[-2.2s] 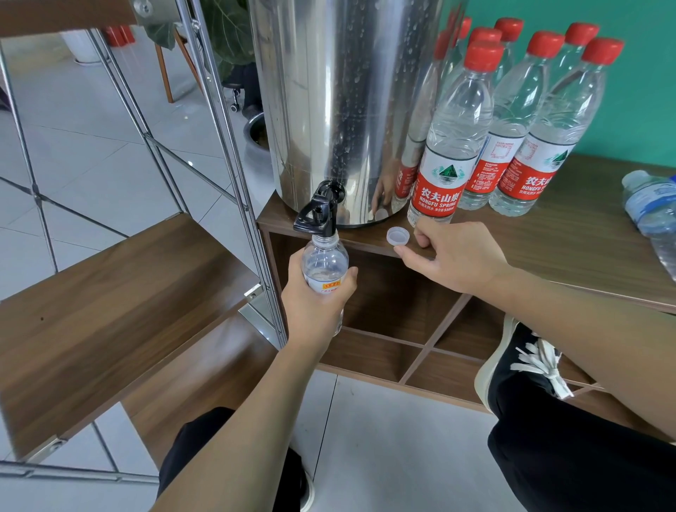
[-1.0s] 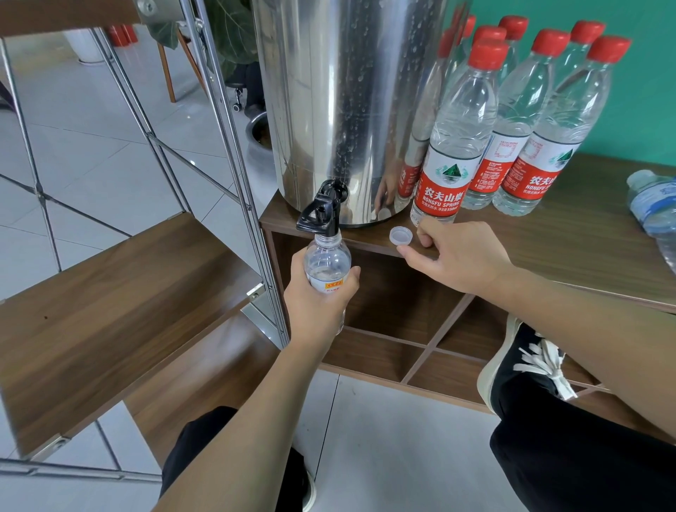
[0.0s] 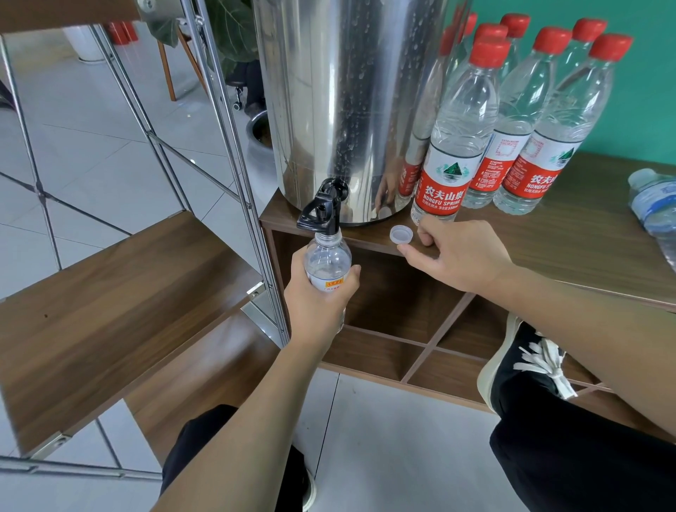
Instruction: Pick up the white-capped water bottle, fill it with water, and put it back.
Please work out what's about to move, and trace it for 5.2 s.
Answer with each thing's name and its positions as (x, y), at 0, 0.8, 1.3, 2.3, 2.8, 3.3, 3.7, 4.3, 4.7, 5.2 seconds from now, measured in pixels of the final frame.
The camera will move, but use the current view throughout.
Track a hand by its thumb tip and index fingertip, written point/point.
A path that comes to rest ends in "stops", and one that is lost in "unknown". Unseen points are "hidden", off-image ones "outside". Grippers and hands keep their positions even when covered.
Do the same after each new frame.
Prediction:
right hand: (404, 247)/(434, 249) (404, 247)/(433, 248) (405, 248)/(434, 248) (404, 247)/(433, 248) (404, 248)/(434, 249) (404, 247)/(433, 249) (405, 247)/(433, 248) (405, 249)/(433, 249) (407, 244)/(437, 244) (337, 216)/(340, 184)

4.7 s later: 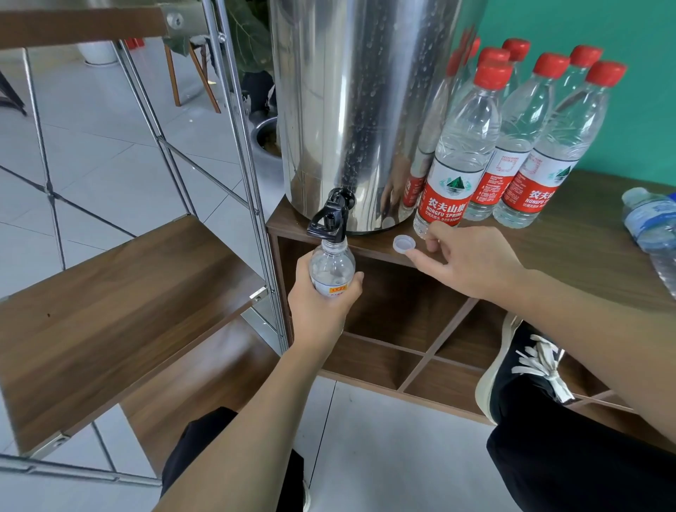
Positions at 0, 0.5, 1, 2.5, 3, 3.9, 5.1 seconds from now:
black dispenser tap lever: (326, 224) (326, 224) (325, 219) (325, 221) (323, 219) (323, 205) (329, 182)
right hand: (410, 251)/(439, 252) (345, 223)/(348, 192) (323, 237)/(323, 216) (331, 239)/(331, 210) (329, 233)/(330, 207) (329, 211)/(339, 191) (387, 237)/(397, 225)

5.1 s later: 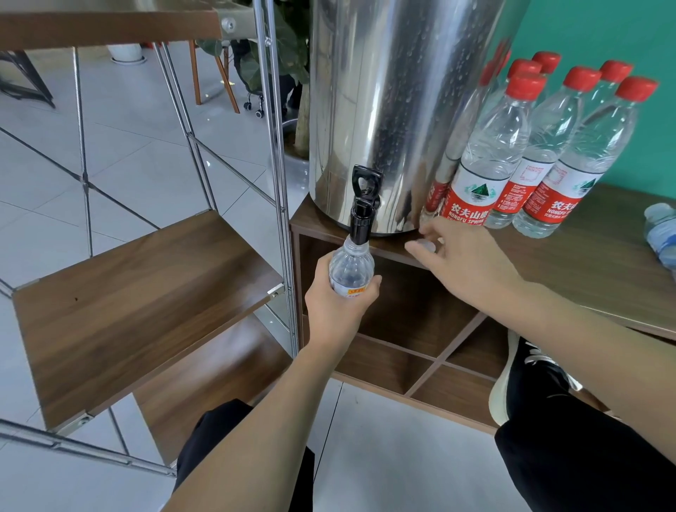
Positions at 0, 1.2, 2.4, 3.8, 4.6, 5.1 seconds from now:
clear water bottle with blue and orange label: (351, 281) (360, 306) (387, 331) (540, 211) (577, 202) (566, 197)
white bottle cap: (426, 246) (388, 259) (413, 290) (566, 130) (622, 123) (615, 120)
left hand: (379, 277)/(343, 250) (391, 309)/(361, 273) (421, 333)/(393, 292) (602, 200)/(550, 163) (564, 255)/(534, 217) (471, 269)/(448, 263)
right hand: (411, 241)/(420, 231) (380, 281)/(380, 247) (413, 300)/(407, 288) (550, 325)/(544, 292) (574, 314)/(564, 288) (511, 255)/(535, 235)

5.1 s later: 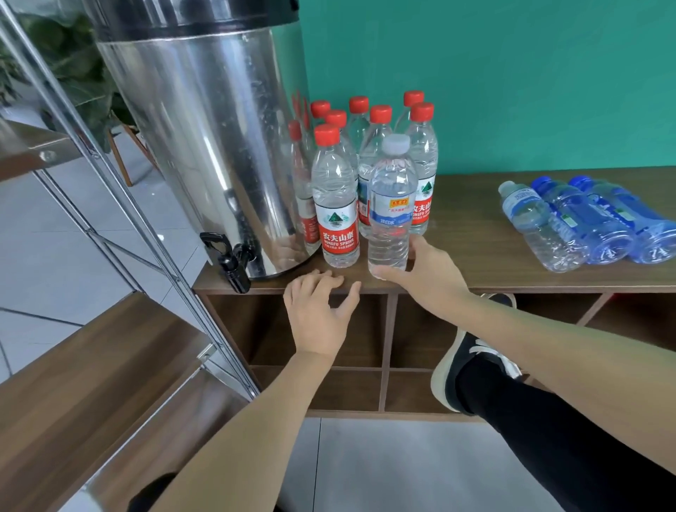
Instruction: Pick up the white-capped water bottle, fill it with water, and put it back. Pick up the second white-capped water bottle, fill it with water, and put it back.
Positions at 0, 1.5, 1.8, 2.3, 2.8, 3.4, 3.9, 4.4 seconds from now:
clear water bottle with blue and orange label: (392, 208) (378, 193) stops
white bottle cap: (396, 145) (379, 133) stops
clear water bottle with blue and white label: (540, 226) (540, 226) (531, 221) (494, 228) (426, 267) (314, 343) (281, 342) (285, 360)
white bottle cap: (507, 189) (507, 189) (505, 187) (507, 197) (462, 206) (322, 267) (286, 286) (301, 303)
left hand: (353, 284)/(338, 284) (514, 249)/(500, 231) (582, 240)/(565, 215) (517, 261)/(509, 244) (432, 315)/(412, 274) (329, 329)/(293, 281) (295, 341)/(264, 295) (302, 359)/(279, 308)
right hand: (374, 264)/(396, 240) (560, 291)/(564, 289) (598, 287)/(602, 288) (599, 281)/(604, 288) (471, 230)/(476, 234) (307, 311)/(301, 292) (262, 283)/(288, 295) (293, 311)/(282, 301)

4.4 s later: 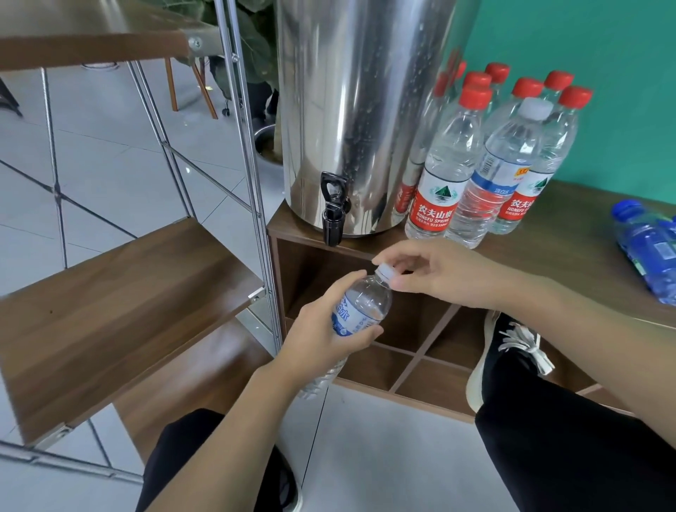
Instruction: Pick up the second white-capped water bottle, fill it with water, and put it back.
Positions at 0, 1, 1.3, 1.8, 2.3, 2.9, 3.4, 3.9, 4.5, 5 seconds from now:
clear water bottle with blue and white label: (349, 324) (329, 317) (333, 306) (328, 297) (327, 293) (323, 284) (328, 287) stops
white bottle cap: (387, 272) (393, 252) stops
black dispenser tap lever: (334, 188) (334, 188) (334, 188) (334, 188) (334, 190) (321, 223) (325, 228) stops
left hand: (381, 329)/(364, 272) (359, 314)/(339, 266) (358, 303)/(330, 261) (353, 291)/(318, 252) (352, 282)/(317, 246) (351, 279)/(316, 247) (354, 282)/(321, 248) stops
right hand: (386, 279)/(373, 266) (385, 260)/(396, 244) (383, 258)/(396, 233) (362, 215)/(368, 191) (338, 183)/(339, 184) (328, 236)/(324, 219) (390, 244)/(391, 240) (390, 249)/(402, 233) (389, 250)/(401, 240) (391, 249)/(403, 239)

